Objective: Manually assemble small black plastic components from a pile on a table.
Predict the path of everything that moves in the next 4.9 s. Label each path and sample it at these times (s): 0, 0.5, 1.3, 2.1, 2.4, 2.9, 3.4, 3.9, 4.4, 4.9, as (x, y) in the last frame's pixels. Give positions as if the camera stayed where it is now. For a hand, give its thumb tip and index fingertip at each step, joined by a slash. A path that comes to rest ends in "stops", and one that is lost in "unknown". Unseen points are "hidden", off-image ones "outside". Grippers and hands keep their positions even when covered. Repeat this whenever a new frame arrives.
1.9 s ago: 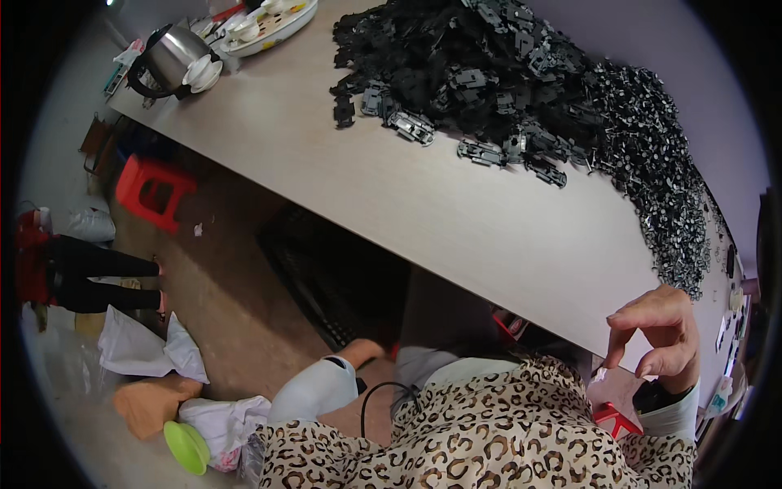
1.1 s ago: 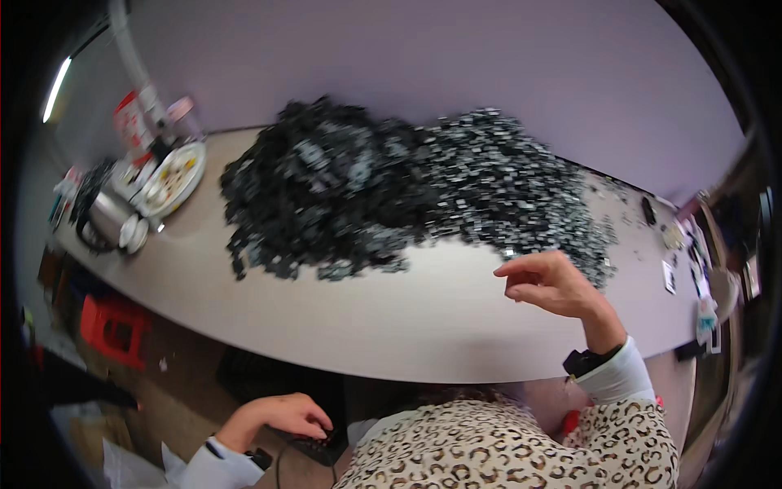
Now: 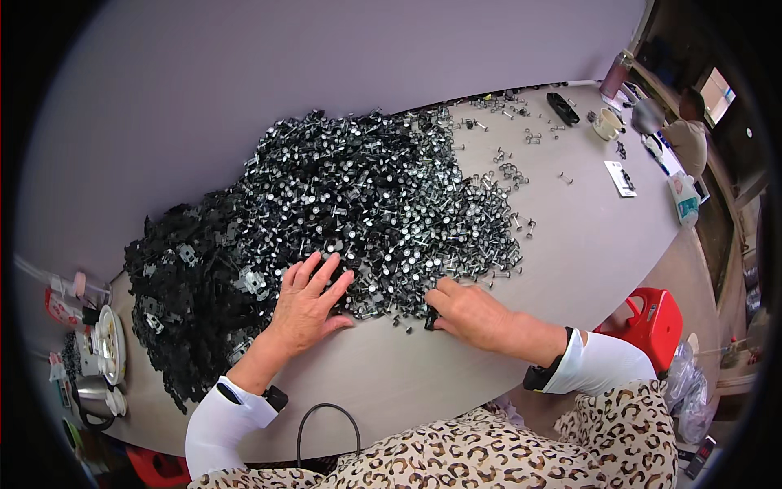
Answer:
black plastic toy car chassis: hidden hidden hidden hidden hidden (263, 322) (286, 327) (285, 335) (296, 341) (270, 337)
small gearbox with wheels: hidden hidden hidden hidden (324, 348) (327, 321) (315, 331) (312, 333) (317, 342) (289, 332)
left hand: (348, 324)/(352, 276) (313, 343)/(312, 310) (283, 342)/(278, 322) (296, 358)/(294, 355) (236, 316)/(225, 302) (253, 330)/(248, 330) (276, 337)/(272, 323) (275, 333)/(288, 313) (296, 348)/(302, 332) (272, 344)/(272, 316)
right hand: (440, 327)/(439, 306) (440, 311)/(432, 295) (374, 322)/(370, 319) (315, 348)/(314, 342) (330, 346)/(328, 340) (320, 315)/(317, 312) (315, 329)/(314, 326) (321, 334)/(315, 329) (326, 340)/(317, 332) (298, 330)/(293, 325)

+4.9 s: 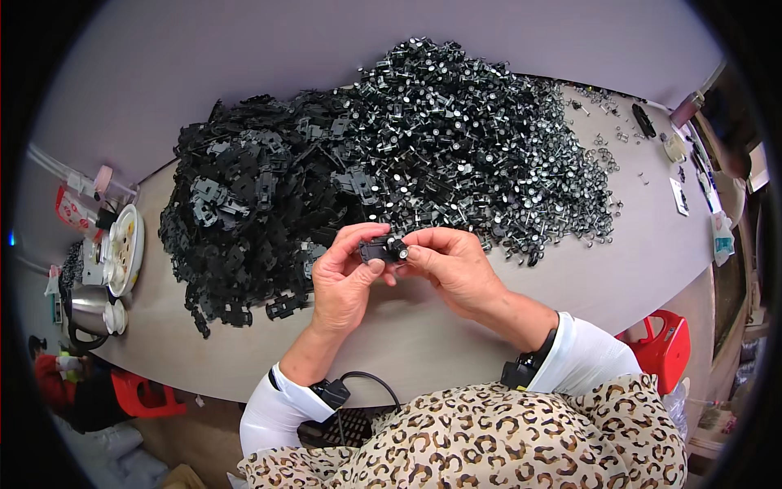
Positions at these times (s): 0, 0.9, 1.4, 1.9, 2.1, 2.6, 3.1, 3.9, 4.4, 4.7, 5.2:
black plastic toy car chassis: (378, 251) (377, 254) (382, 255) (382, 252) (382, 254) (376, 262) (377, 260) (394, 268) (402, 310) stops
black plastic toy car chassis: hidden hidden hidden hidden hidden hidden hidden hidden hidden (333, 266) (365, 259)
thin metal axle with wheels: hidden hidden hidden hidden hidden hidden (450, 250) (410, 264) hidden hidden hidden
left hand: (383, 259)/(383, 228) (395, 266)/(380, 219) (402, 273)/(390, 226) (399, 272)/(385, 223) (396, 270)/(384, 223) (381, 263)/(387, 248) (377, 259)/(372, 254) (388, 263)/(382, 269) (365, 273)/(359, 256) (326, 275)/(328, 254) (367, 271)/(374, 246)
right hand: (411, 249)/(403, 243) (398, 262)/(405, 250) (403, 261)/(409, 248) (401, 262)/(410, 252) (399, 264)/(407, 253) (398, 261)/(404, 247) (454, 263)/(461, 260) (420, 279)/(399, 239) (429, 310)/(410, 280) (421, 251)/(421, 244) (432, 260)/(430, 250)

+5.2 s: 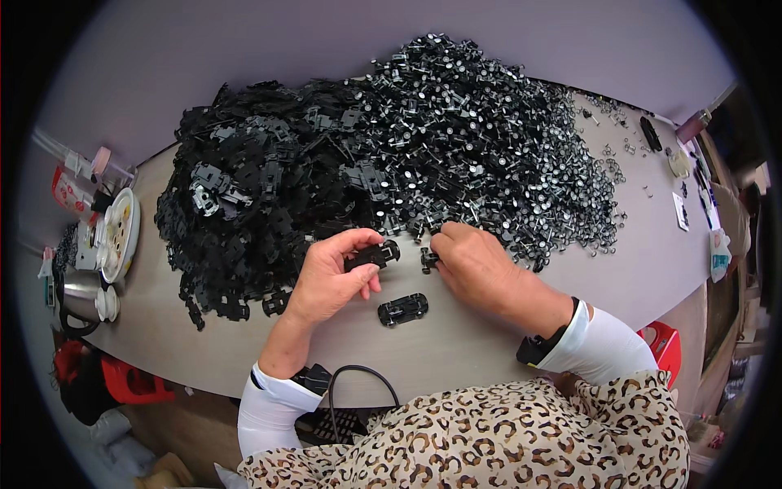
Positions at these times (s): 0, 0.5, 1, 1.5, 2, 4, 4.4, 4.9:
black plastic toy car chassis: (373, 256) (378, 242) (382, 248) (379, 256) (390, 258) (397, 287) (407, 306) (407, 306)
black plastic toy car chassis: hidden hidden hidden hidden hidden hidden (337, 238) (369, 257)
small gearbox with wheels: (428, 259) (404, 243) (394, 250) hidden hidden hidden hidden hidden
left hand: (374, 268)/(383, 243) (383, 263)/(380, 225) (391, 265)/(388, 218) (376, 253)/(378, 247) (385, 259)/(380, 252) (384, 262)/(378, 256) (333, 244)/(329, 227) (377, 263)/(376, 240)
right hand: (440, 261)/(439, 251) (407, 254)/(408, 245) (406, 256)/(412, 250) (462, 222)/(463, 208) (476, 274)/(483, 263) (414, 300)/(415, 277) (436, 260)/(431, 246) (390, 247)/(390, 251)

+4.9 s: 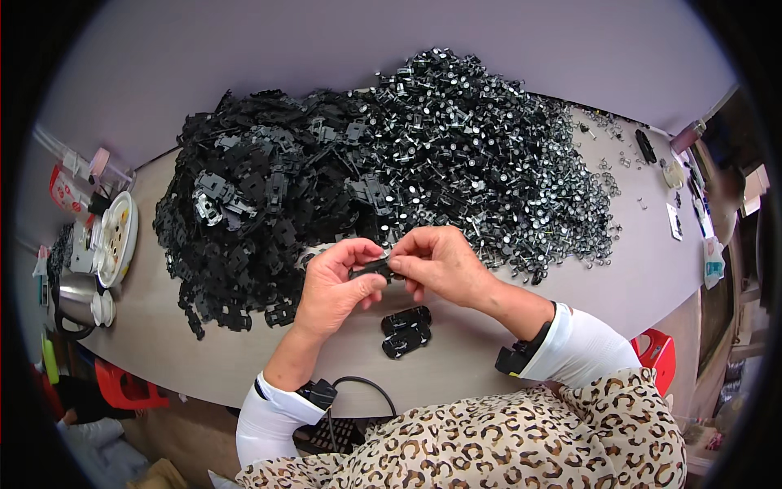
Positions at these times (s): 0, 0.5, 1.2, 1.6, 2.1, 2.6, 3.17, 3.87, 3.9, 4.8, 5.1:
small gearbox with wheels: hidden hidden (430, 286) (446, 290) (438, 298) (438, 280) (458, 278) (381, 258) (381, 259) (391, 261) (389, 260)
left hand: (382, 275)/(380, 253) (370, 265)/(373, 235) (377, 262)/(380, 240) (377, 266)/(382, 244) (369, 255)/(377, 234) (384, 275)/(386, 238) (375, 271)/(375, 232) (387, 274)/(383, 226) (387, 274)/(383, 226) (392, 279)/(384, 224) (391, 279)/(384, 223)
right hand: (394, 260)/(393, 263) (414, 239)/(412, 240) (443, 286)/(442, 284) (459, 289)/(463, 280) (452, 303)/(449, 292) (445, 291)/(452, 288) (467, 280)/(469, 271) (393, 270)/(400, 262) (392, 270)/(399, 261) (402, 269)/(411, 259) (400, 268)/(410, 259)

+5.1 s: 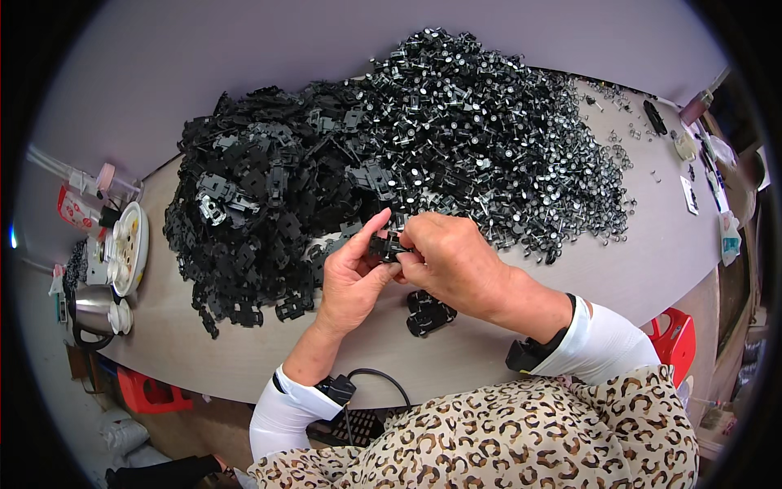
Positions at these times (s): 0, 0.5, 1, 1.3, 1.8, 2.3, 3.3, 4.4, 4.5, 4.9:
black plastic toy car chassis: (381, 247) (383, 249) (376, 250) (385, 258) (395, 261) (401, 262) (499, 363) stops
black plastic toy car chassis: hidden hidden hidden hidden hidden hidden (351, 265) (384, 245) (376, 243) (375, 246)
small gearbox with wheels: hidden hidden hidden hidden hidden hidden (457, 267) (409, 244) (400, 244) (387, 244)
thin metal axle with wheels: hidden hidden hidden (496, 248) (432, 257) (417, 259) hidden hidden hidden hidden
left hand: (399, 266)/(387, 209) (380, 249)/(381, 234) (377, 256)/(372, 241) (387, 264)/(375, 254) (393, 261)/(383, 260) (397, 265)/(389, 261) (344, 282)/(339, 263) (386, 266)/(381, 223) (383, 261)/(378, 221) (392, 262)/(386, 217)
right hand: (406, 254)/(415, 244) (423, 232)/(416, 217) (511, 245)/(512, 238) (498, 255)/(507, 251) (445, 267)/(436, 240) (425, 269)/(410, 243) (463, 265)/(469, 258) (416, 247)/(406, 238) (409, 247)/(400, 238) (400, 250)/(405, 240)

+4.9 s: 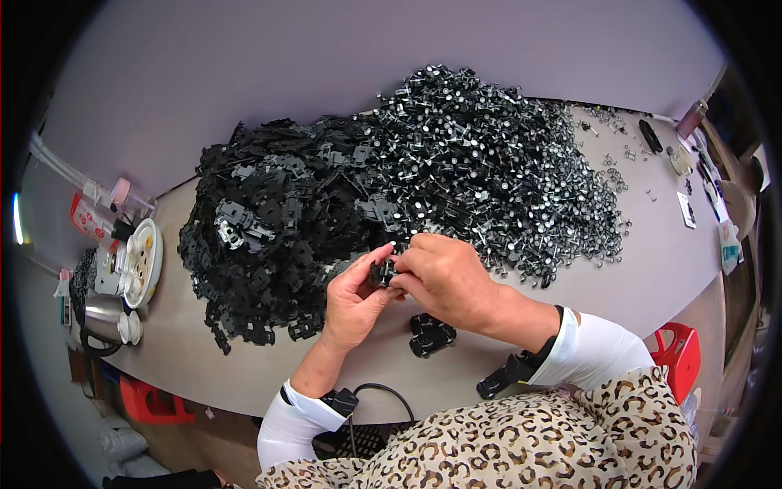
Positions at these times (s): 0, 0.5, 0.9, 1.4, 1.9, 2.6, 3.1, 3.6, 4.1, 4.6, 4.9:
black plastic toy car chassis: (381, 273) (390, 285) (391, 277) (382, 272) (387, 277) (392, 271) (382, 272) (389, 278) (395, 284) (400, 288) (419, 283)
thin metal axle with wheels: hidden hidden hidden hidden hidden hidden hidden (490, 284) (435, 281) (417, 286) hidden
left hand: (397, 287)/(391, 246) (405, 296)/(404, 255) (405, 286)/(409, 265) (388, 270)/(393, 263) (391, 272)/(396, 272) (396, 266)/(395, 260) (383, 275)/(376, 265) (390, 278)/(380, 272) (396, 282)/(386, 278) (400, 285)/(388, 284) (386, 273)/(390, 269)
right hand: (404, 277)/(408, 268) (409, 297)/(414, 284) (412, 290)/(414, 271) (651, 458)/(648, 450) (608, 421)/(601, 409) (560, 386)/(558, 372) (519, 279)/(521, 273) (499, 296)/(501, 291) (448, 291)/(435, 268) (423, 298)/(409, 275) (442, 293)/(431, 273)

